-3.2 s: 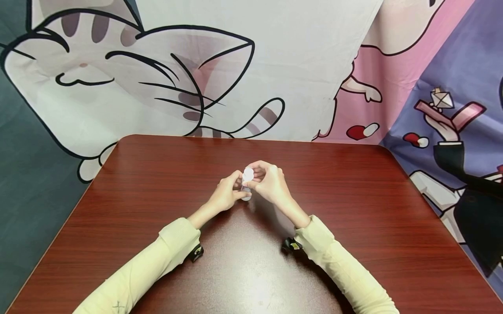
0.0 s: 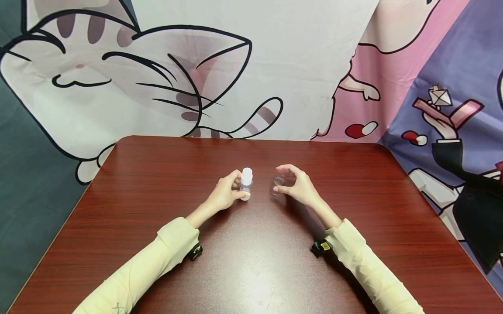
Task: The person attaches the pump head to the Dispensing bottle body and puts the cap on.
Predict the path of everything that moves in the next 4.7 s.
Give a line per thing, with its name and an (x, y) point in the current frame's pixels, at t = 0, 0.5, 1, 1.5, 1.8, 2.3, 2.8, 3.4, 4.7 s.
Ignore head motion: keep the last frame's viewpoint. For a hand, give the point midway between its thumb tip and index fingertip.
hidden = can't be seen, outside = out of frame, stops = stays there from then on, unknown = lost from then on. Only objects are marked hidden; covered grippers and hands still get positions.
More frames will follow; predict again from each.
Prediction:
clear plastic cap: (277, 185) (277, 185) (277, 185) (277, 185) (278, 185) (278, 185) (276, 184) (272, 185) (265, 180)
right hand: (275, 180) (277, 180) (278, 181) (278, 183) (277, 185) (275, 185) (271, 185) (268, 185) (259, 178)

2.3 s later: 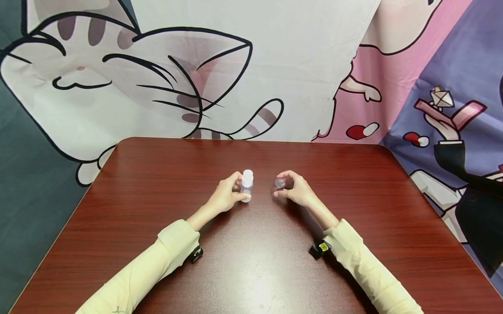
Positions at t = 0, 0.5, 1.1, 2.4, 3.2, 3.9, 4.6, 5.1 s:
clear plastic cap: (279, 187) (277, 186) (273, 187) (266, 182) (266, 177) (263, 174) (262, 171) (260, 167)
right hand: (276, 187) (272, 187) (268, 187) (260, 180) (263, 171) (263, 166) (264, 163) (264, 162)

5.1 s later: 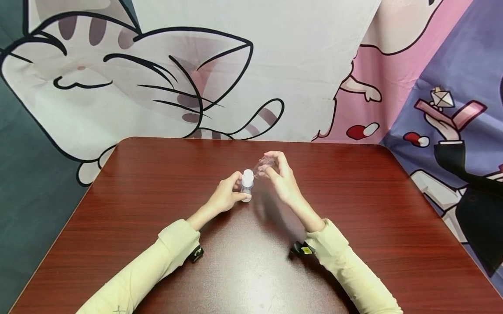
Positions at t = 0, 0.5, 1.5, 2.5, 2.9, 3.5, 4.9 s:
clear plastic cap: (261, 167) (257, 165) (253, 165) (249, 170) (248, 172) (248, 176) (248, 179)
right hand: (264, 162) (259, 162) (251, 163) (246, 168) (245, 170) (244, 174) (245, 178)

